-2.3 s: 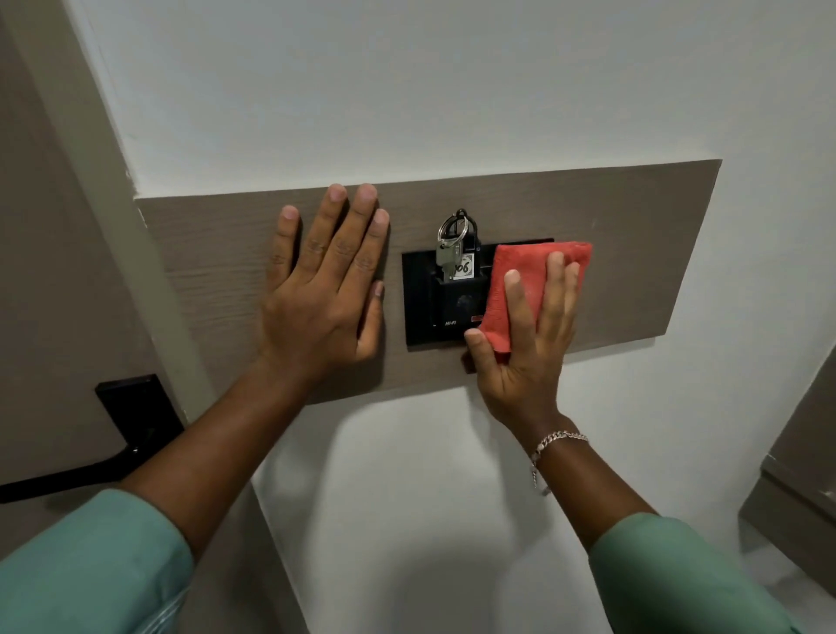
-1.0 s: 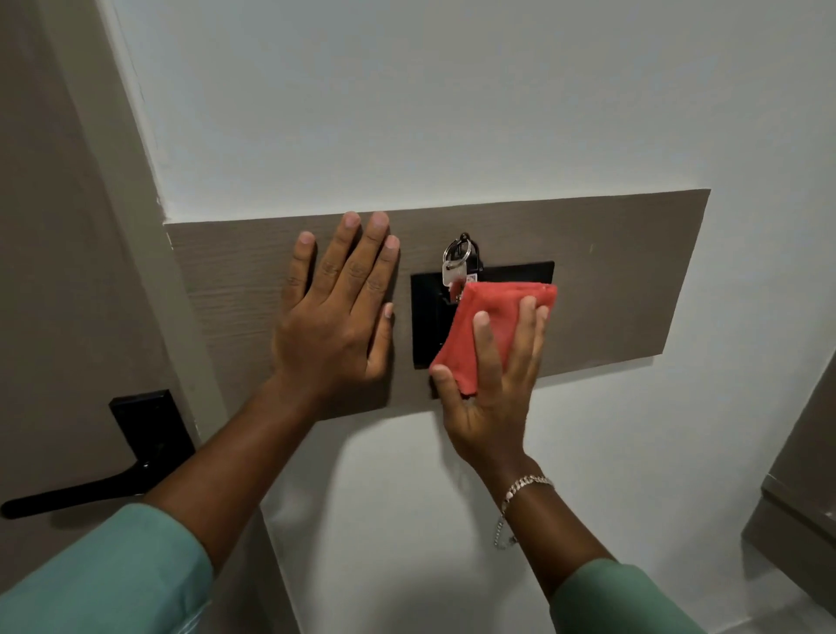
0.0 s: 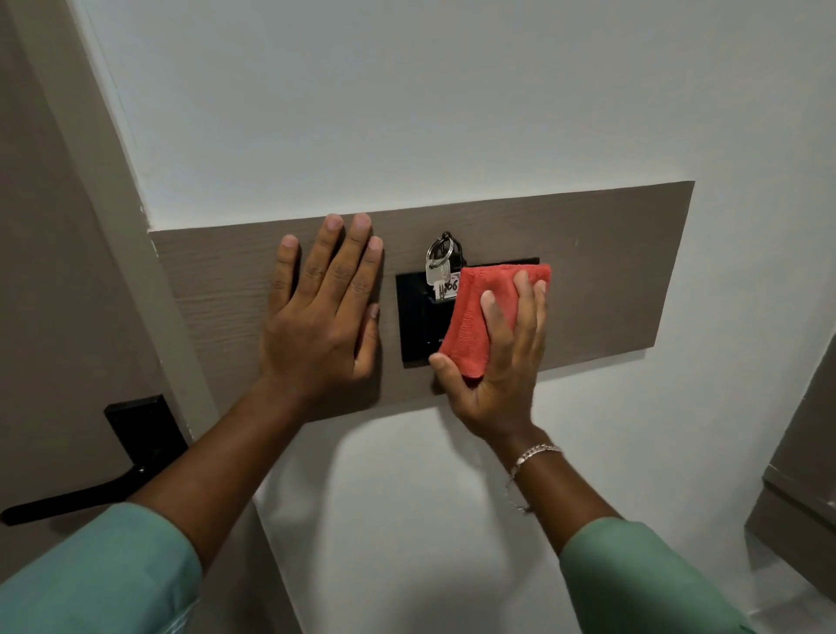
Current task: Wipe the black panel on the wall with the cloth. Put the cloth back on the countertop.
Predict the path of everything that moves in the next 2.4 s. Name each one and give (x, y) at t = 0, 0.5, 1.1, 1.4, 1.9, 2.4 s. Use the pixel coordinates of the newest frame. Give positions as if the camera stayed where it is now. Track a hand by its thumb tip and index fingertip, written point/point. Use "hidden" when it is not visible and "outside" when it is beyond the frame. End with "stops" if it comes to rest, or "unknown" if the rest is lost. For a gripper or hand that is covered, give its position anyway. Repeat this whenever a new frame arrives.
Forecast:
folded red cloth: (492, 316) (477, 306) (494, 318) (498, 324) (689, 393) outside
left hand: (368, 299)/(363, 234) (366, 303)/(367, 240) (479, 354)/(471, 365) (483, 359)/(464, 354) (688, 404)/(676, 413) outside
right hand: (432, 343)/(484, 287) (414, 329)/(470, 285) (463, 361)/(476, 308) (485, 395)/(483, 322) (728, 405)/(706, 378) outside

